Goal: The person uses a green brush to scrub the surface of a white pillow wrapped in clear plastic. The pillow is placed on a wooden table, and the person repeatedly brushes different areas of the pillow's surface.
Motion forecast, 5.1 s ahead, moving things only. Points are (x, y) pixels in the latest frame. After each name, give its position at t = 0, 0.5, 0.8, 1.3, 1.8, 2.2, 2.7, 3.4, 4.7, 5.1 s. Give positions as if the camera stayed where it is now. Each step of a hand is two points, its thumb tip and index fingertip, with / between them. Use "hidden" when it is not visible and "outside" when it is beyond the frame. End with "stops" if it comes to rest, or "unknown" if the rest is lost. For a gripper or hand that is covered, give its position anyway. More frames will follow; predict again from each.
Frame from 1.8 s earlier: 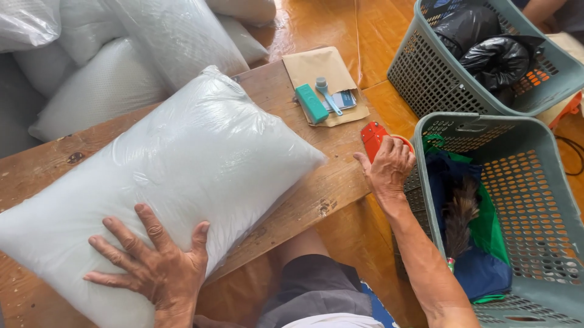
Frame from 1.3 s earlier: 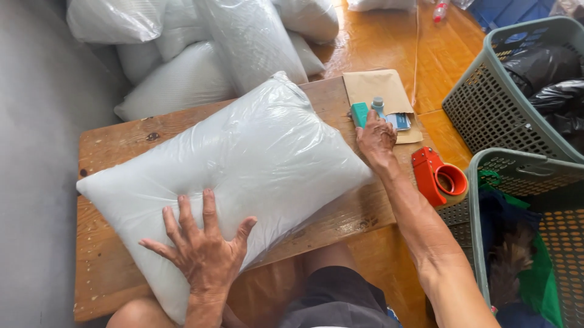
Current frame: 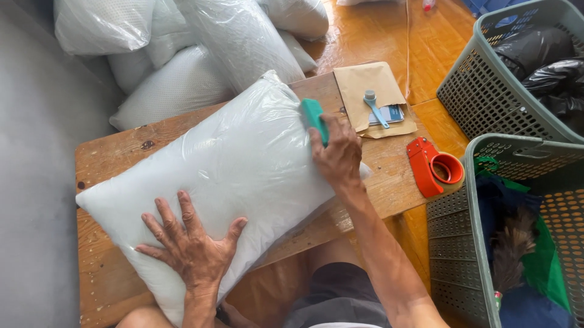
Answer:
white pillow in clear plastic: (224, 184) (220, 182) (221, 183) (224, 182) (225, 183) (227, 183) (229, 179) (228, 180) (216, 190) (215, 194)
green scrub brush: (315, 120) (321, 130) (343, 133) (293, 171) (315, 168) (325, 168) (284, 224) (324, 156) (207, 194) (286, 88)
left hand: (245, 220)/(180, 192) (245, 223)/(179, 193) (244, 223)/(179, 192) (235, 227)/(179, 193) (226, 230)/(178, 191) (224, 227)/(179, 190) (223, 220)/(177, 187) (233, 218)/(179, 188) (240, 232)/(187, 210) (241, 234)/(185, 212)
right hand: (312, 131)/(321, 117) (322, 140)/(329, 120) (346, 142)/(356, 124) (294, 188)/(296, 164) (318, 186)/(328, 158) (324, 183)/(334, 158) (291, 229)/(288, 220) (320, 178)/(320, 151) (219, 237)/(204, 190) (290, 101)/(282, 76)

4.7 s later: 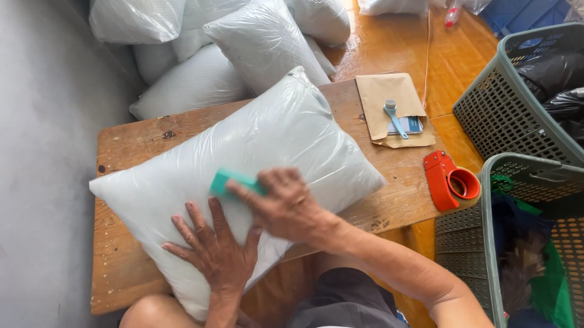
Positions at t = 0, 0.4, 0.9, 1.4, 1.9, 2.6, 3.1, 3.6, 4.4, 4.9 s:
white pillow in clear plastic: (239, 182) (237, 186) (236, 185) (235, 186) (239, 185) (239, 191) (245, 184) (247, 189) (243, 197) (245, 195)
green scrub brush: (235, 185) (313, 89) (299, 119) (217, 150) (162, 169) (304, 74) (369, 188) (359, 200) (324, 121) (349, 164)
left hand: (259, 225)/(210, 200) (259, 227)/(207, 202) (260, 227)/(207, 203) (261, 229)/(208, 206) (260, 231)/(210, 209) (259, 231)/(206, 207) (246, 223)/(202, 189) (232, 213)/(184, 171) (234, 220)/(181, 180) (235, 217)/(182, 179)
right hand: (242, 228)/(230, 181) (315, 102)/(309, 77) (305, 141)/(295, 112) (238, 164)/(208, 147) (184, 187)/(153, 169) (307, 88)/(300, 67) (377, 206)/(368, 177) (357, 213)/(372, 191) (332, 131)/(321, 109) (354, 182)/(352, 152)

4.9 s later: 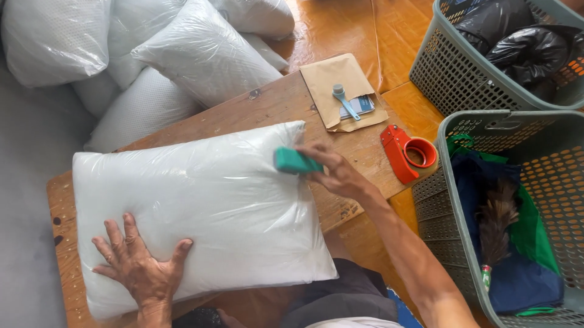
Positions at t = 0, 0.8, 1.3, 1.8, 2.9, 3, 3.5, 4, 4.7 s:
white pillow in clear plastic: (199, 217) (198, 209) (200, 204) (204, 206) (198, 197) (196, 198) (190, 200) (198, 197) (194, 204)
green scrub brush: (297, 161) (315, 208) (301, 175) (320, 274) (271, 192) (288, 152) (228, 218) outside (189, 316)
left hand: (190, 242)/(126, 216) (185, 225)/(125, 209) (187, 222)/(127, 206) (193, 212)/(130, 207) (137, 291)/(148, 267) (145, 296)/(151, 270) (138, 293)/(148, 263) (131, 314)/(161, 274) (134, 300)/(151, 269)
right hand: (308, 177)/(297, 149) (325, 220)/(310, 204) (312, 192)/(300, 161) (329, 289)/(321, 260) (277, 210)/(278, 182) (288, 166)/(294, 142) (241, 233)/(230, 206) outside/(189, 318) (216, 313)/(178, 309)

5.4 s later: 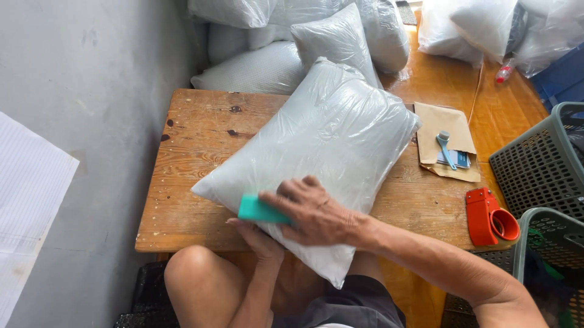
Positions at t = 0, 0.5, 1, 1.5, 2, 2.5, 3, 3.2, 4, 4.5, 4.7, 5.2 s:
white pillow in clear plastic: (315, 164) (316, 166) (321, 166) (323, 168) (324, 165) (324, 166) (319, 164) (316, 159) (318, 153) (320, 148) (318, 155) (317, 155)
green scrub brush: (263, 210) (240, 209) (246, 179) (232, 181) (245, 145) (269, 122) (264, 172) (294, 258) (337, 311) (323, 277) (352, 296) (322, 264)
left hand: (235, 214)/(248, 191) (295, 211)/(257, 191) (298, 211)/(260, 188) (304, 214)/(261, 188) (304, 214)/(263, 190) (303, 212)/(263, 191) (220, 221)/(250, 190) (217, 222)/(255, 186) (217, 216)/(253, 177) (253, 195)/(252, 182) (246, 186)/(248, 181) (247, 179)/(248, 182)
right hand: (279, 226)/(255, 193) (255, 225)/(226, 197) (257, 200)/(238, 169) (241, 191)/(226, 174) (254, 151)/(256, 142) (280, 133)/(280, 120) (281, 185)/(263, 159) (313, 255)/(296, 252) (350, 307)/(344, 299) (344, 269)/(324, 268) (385, 289)/(355, 286) (341, 269)/(318, 251)

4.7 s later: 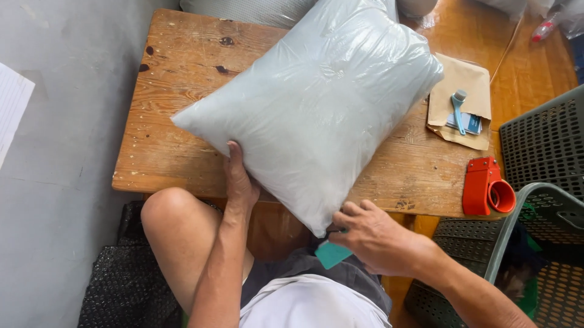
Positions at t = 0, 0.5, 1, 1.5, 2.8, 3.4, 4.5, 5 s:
white pillow in clear plastic: (315, 102) (314, 102) (320, 102) (322, 103) (335, 89) (329, 85) (330, 87) (327, 81)
green scrub brush: (333, 252) (305, 221) (374, 137) (319, 224) (420, 168) (381, 141) (258, 119) (287, 204)
left hand: (227, 129)/(235, 126) (229, 122)/(234, 127) (234, 117)/(240, 124) (239, 144)/(242, 134) (268, 155)/(299, 144) (256, 162)/(298, 159) (246, 170)/(306, 169) (245, 181)/(293, 172)
right hand: (367, 250)/(337, 243) (324, 227)/(303, 207) (363, 159)/(378, 139) (319, 240)/(328, 217) (396, 173)/(421, 172) (371, 156)/(399, 135) (279, 132)/(271, 121) (315, 216)/(293, 199)

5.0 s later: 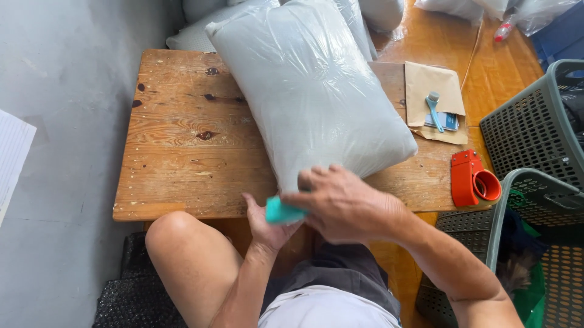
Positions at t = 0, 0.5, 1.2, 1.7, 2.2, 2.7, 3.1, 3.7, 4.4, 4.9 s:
white pillow in clear plastic: (310, 96) (310, 101) (314, 100) (311, 95) (310, 97) (306, 100) (290, 110) (280, 125) (279, 130) hidden
green scrub brush: (286, 210) (292, 237) (293, 249) (407, 126) (316, 197) (409, 149) (306, 235) (391, 117) (286, 214) (401, 108)
left hand: (244, 197)/(289, 183) (245, 191)/(293, 185) (246, 182)/(301, 174) (299, 189)/(300, 180) (279, 185)/(294, 188) (263, 184)/(263, 177) (269, 191)/(253, 174) (243, 195)/(214, 179) (227, 192)/(202, 175) unknown
right hand: (312, 217)/(290, 204) (312, 249)/(290, 229) (311, 257)/(295, 235) (398, 138)/(430, 117) (320, 210)/(330, 189) (407, 158)/(407, 146) (305, 251)/(312, 220) (381, 125)/(392, 122) (298, 213)/(297, 192) (398, 107)/(399, 101)

